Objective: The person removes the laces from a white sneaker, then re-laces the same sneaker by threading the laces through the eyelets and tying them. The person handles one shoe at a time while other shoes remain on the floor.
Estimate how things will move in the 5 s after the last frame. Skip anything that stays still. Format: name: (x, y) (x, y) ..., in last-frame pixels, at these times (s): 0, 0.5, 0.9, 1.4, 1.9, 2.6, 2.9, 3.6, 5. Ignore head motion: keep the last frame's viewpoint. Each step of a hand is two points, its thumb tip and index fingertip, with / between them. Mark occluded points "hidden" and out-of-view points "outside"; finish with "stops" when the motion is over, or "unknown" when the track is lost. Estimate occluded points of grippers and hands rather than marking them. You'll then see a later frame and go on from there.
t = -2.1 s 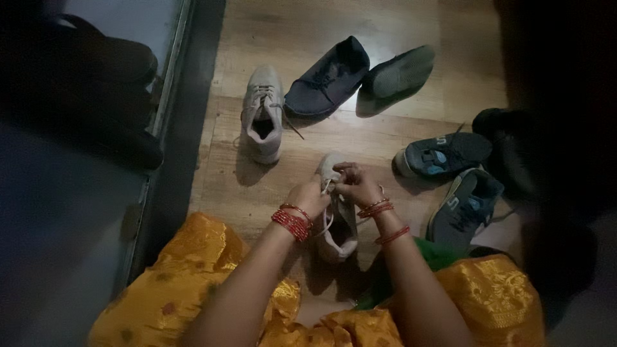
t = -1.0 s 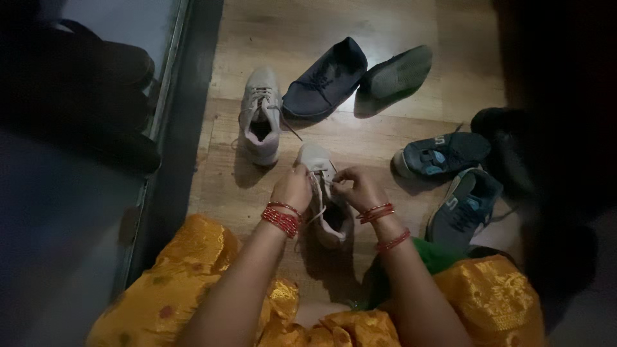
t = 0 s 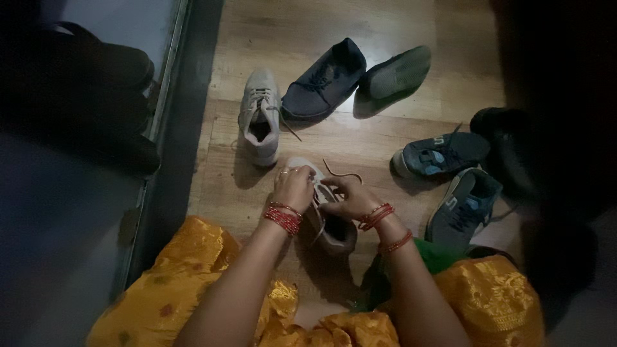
white shoelace: (322, 187) (319, 187) (322, 188) (317, 183) (309, 179) (321, 196) (320, 189) (320, 188) (323, 178)
left hand: (311, 181)/(310, 174) (307, 169)/(305, 166) (316, 184)/(312, 181) (302, 159)/(304, 158) (290, 155)/(293, 158) (303, 182)/(323, 161) (312, 178)/(312, 173) (319, 174)/(314, 173) (321, 167)/(319, 163)
right hand: (323, 209)/(323, 181) (328, 214)/(325, 189) (327, 213)/(326, 186) (326, 214)/(328, 186) (328, 202)/(321, 179) (328, 191)/(331, 177) (325, 190)/(330, 175) (327, 191)/(333, 178) (330, 177)/(328, 166)

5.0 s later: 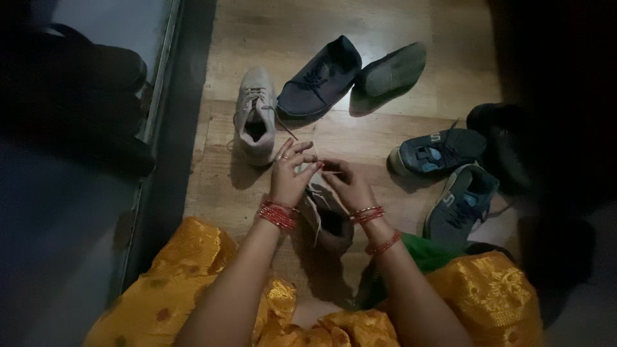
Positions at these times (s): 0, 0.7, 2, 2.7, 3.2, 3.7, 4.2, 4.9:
white shoelace: (320, 176) (328, 162) (320, 170) (326, 169) (316, 171) (311, 160) (303, 154) (301, 155)
left hand: (318, 165)/(316, 161) (313, 178)/(318, 167) (303, 182)/(308, 170) (297, 175)/(301, 169) (287, 176)/(284, 171) (283, 144)/(283, 135) (292, 167)/(285, 161) (291, 158)/(286, 161)
right hand: (327, 175)/(325, 164) (348, 156)/(342, 155) (327, 174)/(321, 174) (358, 152)/(348, 152) (311, 190)/(318, 174) (316, 199)/(320, 183) stops

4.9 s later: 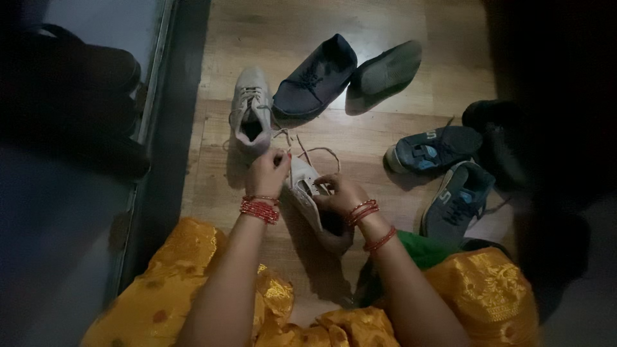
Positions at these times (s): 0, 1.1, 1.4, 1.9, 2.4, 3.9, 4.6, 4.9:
white sneaker: (317, 204) (321, 207) (321, 207) (318, 205) (318, 205) (317, 203) (210, 114) (209, 131)
white shoelace: (298, 154) (311, 162) (325, 162) (326, 154) (322, 165) (372, 147) (367, 147) (366, 148)
left hand: (288, 158)/(284, 160) (319, 175)/(320, 169) (320, 184)/(321, 165) (287, 147)/(287, 145) (317, 168)/(321, 161) (317, 201)/(296, 204) (193, 121)/(194, 134) (188, 128)/(181, 139)
right hand: (314, 199)/(318, 180) (320, 176)/(321, 162) (337, 164)/(333, 155) (418, 138)/(412, 133) (320, 177)/(318, 166) (377, 144)/(377, 138) stops

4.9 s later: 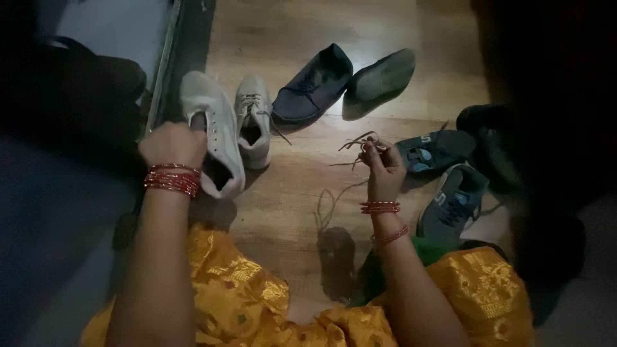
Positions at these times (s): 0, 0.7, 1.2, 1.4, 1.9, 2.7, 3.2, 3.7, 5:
white sneaker: (213, 133) (218, 154) (228, 155) stops
white sneaker: (254, 120) (254, 120) (254, 120) (252, 119) (263, 100) (311, 177) stops
white shoelace: (253, 104) (253, 104) (253, 104) (253, 104) (260, 84) (313, 167) (320, 169) stops
left hand: (192, 132)/(185, 143) (198, 147)/(190, 151) (264, 150)/(263, 132) (260, 151)/(261, 134) (266, 144)/(265, 132) (321, 215)/(325, 206) (311, 176)/(314, 162) (308, 175)/(312, 170) (313, 171)/(313, 169)
right hand: (372, 145)/(371, 140) (370, 145)/(370, 140) (363, 150)/(363, 142) (365, 148)/(375, 133) (353, 155)/(377, 132) (333, 174)/(335, 164) (336, 180)/(329, 174) (339, 183)/(334, 179) (327, 190)/(331, 186)

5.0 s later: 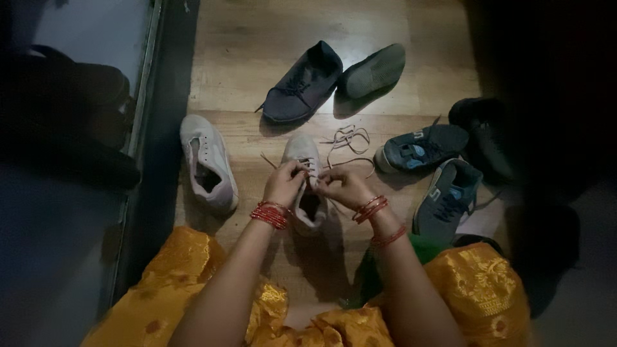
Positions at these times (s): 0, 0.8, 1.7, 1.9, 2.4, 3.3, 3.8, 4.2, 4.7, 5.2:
left hand: (305, 172)/(305, 170) (303, 194)/(290, 179) (293, 188)/(290, 176) (298, 191)/(292, 178) (303, 195)/(294, 181) (304, 195)/(299, 189) stops
right hand: (319, 190)/(324, 187) (311, 191)/(313, 172) (312, 190)/(303, 178) (309, 188)/(306, 180) (309, 191)/(314, 182) (312, 195)/(318, 180) (311, 192)/(315, 185) (325, 178)/(329, 169) (314, 191)/(317, 185) (335, 168)/(341, 163)

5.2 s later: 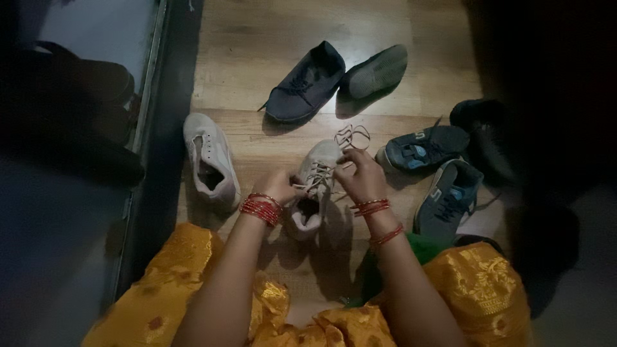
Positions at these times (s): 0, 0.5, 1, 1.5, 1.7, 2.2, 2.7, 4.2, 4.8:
right hand: (337, 167)/(342, 162) (321, 187)/(324, 183) (336, 178)/(342, 170) (316, 192)/(319, 184) (315, 193)/(317, 186) (313, 197)/(314, 180) (346, 157)/(345, 156) (332, 177)/(334, 169) (327, 197)/(333, 188)

